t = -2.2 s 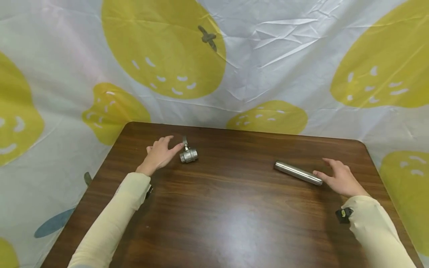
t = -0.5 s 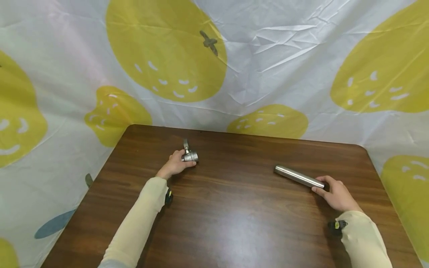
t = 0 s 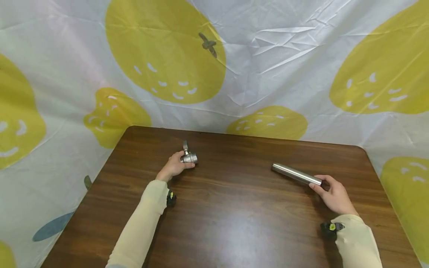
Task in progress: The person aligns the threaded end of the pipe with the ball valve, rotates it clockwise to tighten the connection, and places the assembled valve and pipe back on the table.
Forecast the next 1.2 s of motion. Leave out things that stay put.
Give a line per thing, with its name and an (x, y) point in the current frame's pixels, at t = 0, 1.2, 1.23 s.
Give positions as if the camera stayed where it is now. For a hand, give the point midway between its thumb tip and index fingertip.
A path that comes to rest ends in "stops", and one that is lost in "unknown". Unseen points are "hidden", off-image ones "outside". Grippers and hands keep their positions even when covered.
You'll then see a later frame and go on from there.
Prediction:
threaded steel pipe: (297, 174) (292, 167) (291, 166)
right hand: (309, 178) (303, 170) (303, 170)

